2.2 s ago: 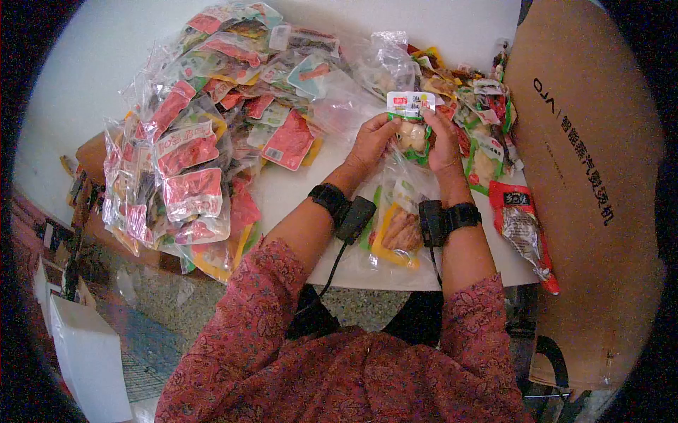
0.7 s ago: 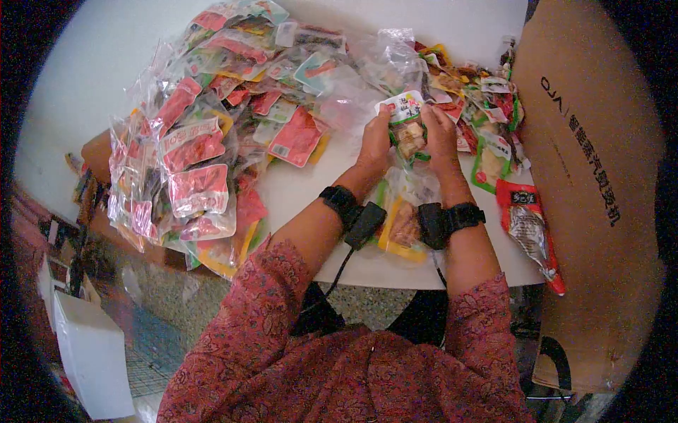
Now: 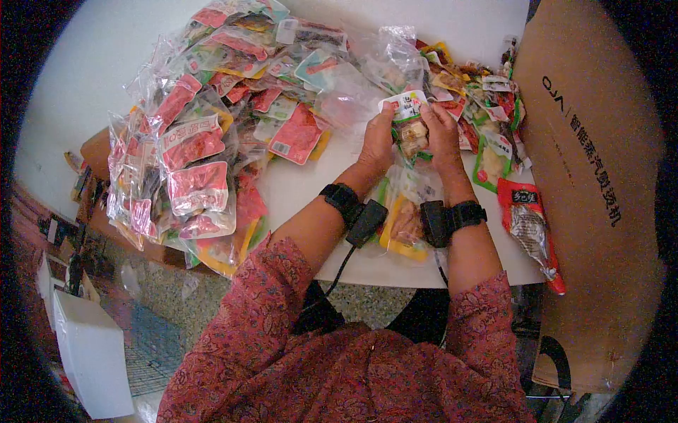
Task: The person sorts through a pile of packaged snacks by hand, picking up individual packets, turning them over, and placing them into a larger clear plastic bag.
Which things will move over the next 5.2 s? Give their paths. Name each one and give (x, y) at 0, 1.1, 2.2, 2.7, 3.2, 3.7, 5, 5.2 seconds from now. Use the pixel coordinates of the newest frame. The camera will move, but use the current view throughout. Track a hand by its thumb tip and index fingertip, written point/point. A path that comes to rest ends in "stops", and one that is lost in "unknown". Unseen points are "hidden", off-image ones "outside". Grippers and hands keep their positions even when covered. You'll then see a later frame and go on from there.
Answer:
green snack packet with white top: (410, 129) (422, 121) (396, 190) (386, 198) (387, 208) stops
clear packet of dark meat with white label: hidden hidden hidden hidden hidden hidden (442, 116) (411, 136)
clear plastic bag holding snacks: (406, 209) (399, 203) (399, 198) (411, 200) (409, 201) (411, 200) (410, 202) (410, 206)
left hand: (386, 101)/(411, 108) (415, 125)/(409, 122) (407, 119)/(407, 126) (415, 145)/(412, 150) (405, 126)/(409, 144) (407, 127)/(412, 144) (411, 129)/(415, 125) (397, 119)/(414, 122)
right hand: (423, 107)/(421, 106) (441, 109)/(439, 94) (405, 133)/(401, 139) (465, 119)/(467, 116) (449, 123)/(450, 120) (457, 121)/(460, 112) (451, 101)/(450, 103) (420, 117)/(416, 116)

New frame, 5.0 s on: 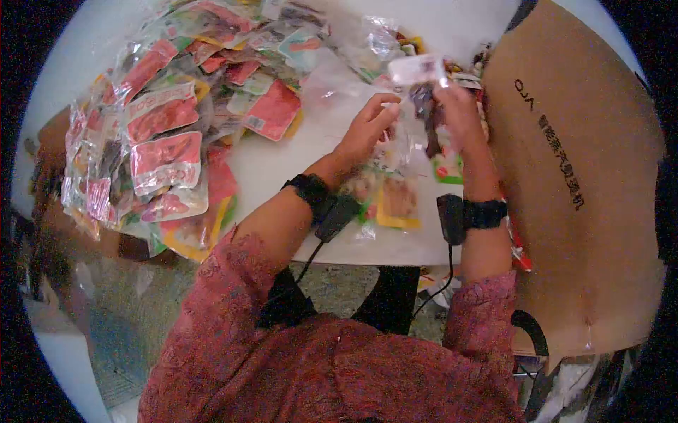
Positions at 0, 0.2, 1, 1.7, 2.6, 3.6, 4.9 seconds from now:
clear packet of dark meat with white label: (424, 104) (392, 119) (391, 121) (391, 119) (382, 104) (404, 125) (408, 125)
clear plastic bag holding snacks: (390, 182) (387, 186) (385, 187) (383, 190) (383, 187) (387, 196) (386, 200)
left hand: (399, 111)/(399, 109) (382, 101)/(396, 106) (381, 101)/(389, 107) (379, 99)/(386, 106) (379, 96)/(400, 110) (402, 119)/(409, 119) (412, 133)/(412, 124)
right hand: (436, 91)/(432, 92) (404, 102)/(398, 101) (404, 112)/(396, 112) (406, 111)/(401, 105) (395, 109)/(389, 97) (419, 101)/(414, 103) (425, 99)/(419, 101)

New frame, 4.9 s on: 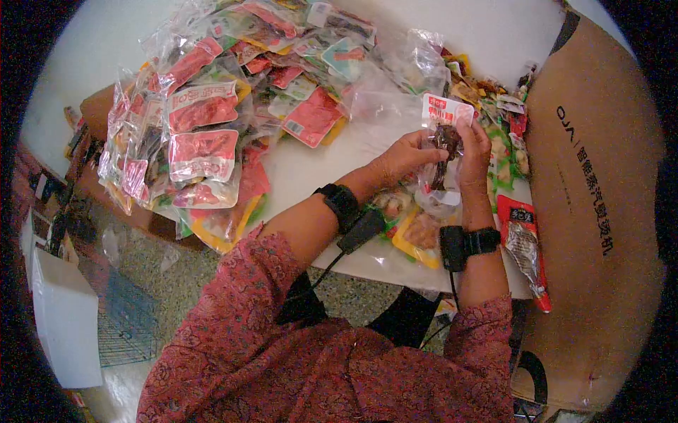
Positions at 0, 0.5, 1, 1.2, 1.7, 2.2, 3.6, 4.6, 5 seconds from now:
green snack packet with white top: (393, 204) (394, 204) (395, 204) (394, 204) (393, 204) (399, 205) (390, 216) (383, 249) (384, 252)
clear packet of dark meat with white label: (444, 146) (444, 148) (444, 147) (445, 147) (445, 147) (473, 154) (470, 132) (396, 203) (400, 202)
red and white snack packet: hidden hidden hidden hidden hidden hidden hidden (476, 138) (474, 125)
left hand: (446, 155)/(449, 145) (447, 159)/(452, 147) (445, 156)/(449, 145) (443, 153)/(446, 146) (443, 154)/(447, 149) (450, 163)/(450, 172) (445, 139)/(445, 143) (433, 162)/(429, 163) (431, 166)/(428, 163)
right hand: (463, 121)/(457, 122) (464, 120)/(457, 120) (464, 121)/(457, 119) (463, 121)/(457, 120) (463, 120)/(457, 123) (492, 129)/(471, 123) (494, 128)/(495, 123) (504, 136)/(502, 143) (469, 137)/(468, 125)

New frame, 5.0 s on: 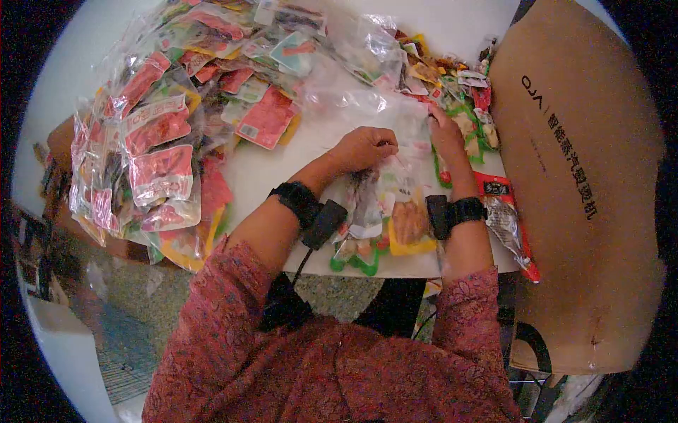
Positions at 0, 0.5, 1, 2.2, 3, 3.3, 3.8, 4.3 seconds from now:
red and white snack packet: (435, 104) (456, 111) (411, 132) (372, 113) (399, 99) (426, 126) (420, 129) (421, 129)
left hand: (395, 151)/(391, 149) (396, 130)/(394, 144) (403, 125)/(411, 137) (369, 103)/(374, 105) (391, 113)/(394, 130) (399, 124)/(405, 133) (407, 135)/(409, 137) (406, 139)/(413, 137)
right hand: (432, 117)/(429, 104) (488, 103)/(490, 98) (446, 96)/(443, 88) (404, 123)/(395, 108) (433, 97)/(419, 91) (448, 98)/(436, 95) (443, 97)/(431, 96) (446, 96)/(429, 95)

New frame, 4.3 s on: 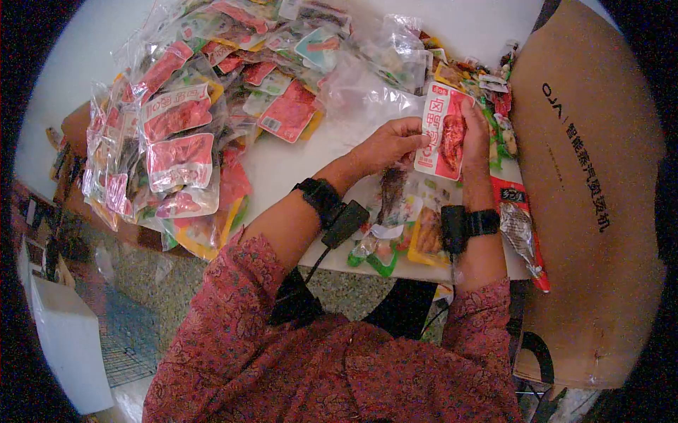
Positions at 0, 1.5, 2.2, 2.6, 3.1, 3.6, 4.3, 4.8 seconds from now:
green snack packet with white top: (376, 247) (376, 246) (377, 247) (379, 248) (374, 251) (376, 249) (373, 249) (354, 258)
clear packet of dark meat with white label: (392, 190) (391, 189) (390, 190) (391, 191) (387, 191) (390, 196) (374, 223) (362, 237)
red and white snack packet: (444, 131) (435, 120) (434, 99) (442, 95) (418, 106) (455, 98) (405, 192) (377, 195)
clear plastic bag holding snacks: (405, 209) (404, 208) (404, 207) (405, 209) (403, 207) (411, 202) (407, 187) (381, 204)
left hand: (429, 140)/(435, 138) (426, 139)/(430, 134) (428, 138)/(431, 115) (432, 144)/(438, 113) (417, 116)/(418, 124) (423, 127)/(421, 123) (428, 90)/(416, 86) (381, 132)/(373, 101)
right hand: (469, 99)/(453, 98) (464, 99)/(453, 96) (469, 99)/(442, 91) (479, 103)/(449, 89) (429, 109)/(427, 95) (471, 102)/(466, 99) (468, 112)/(446, 98) (406, 140)/(400, 139)

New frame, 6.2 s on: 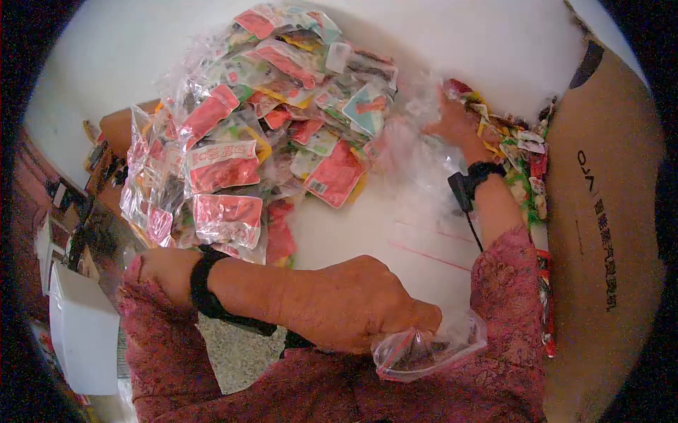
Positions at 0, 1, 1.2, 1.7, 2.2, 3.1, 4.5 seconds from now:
red and white snack packet: hidden (406, 29) (391, 20) (415, 54) (405, 67) (411, 73) (416, 81)
clear plastic bag holding snacks: (429, 349) (394, 29) (377, 23) (401, 53) (390, 68) (397, 71) (418, 92)
bunch of empty clear plastic bags: (422, 153) (420, 207) stops
left hand: (395, 342)/(413, 328) outside outside (375, 17)/(378, 2) (359, 33)/(361, 20) (380, 36)/(382, 20) (436, 71)/(432, 54)
right hand: (429, 125)/(438, 89) (453, 201)/(452, 196) (458, 204)/(452, 201) (451, 206)/(450, 198) (440, 92)/(440, 83) (435, 98)/(430, 90) (487, 133)/(477, 122)

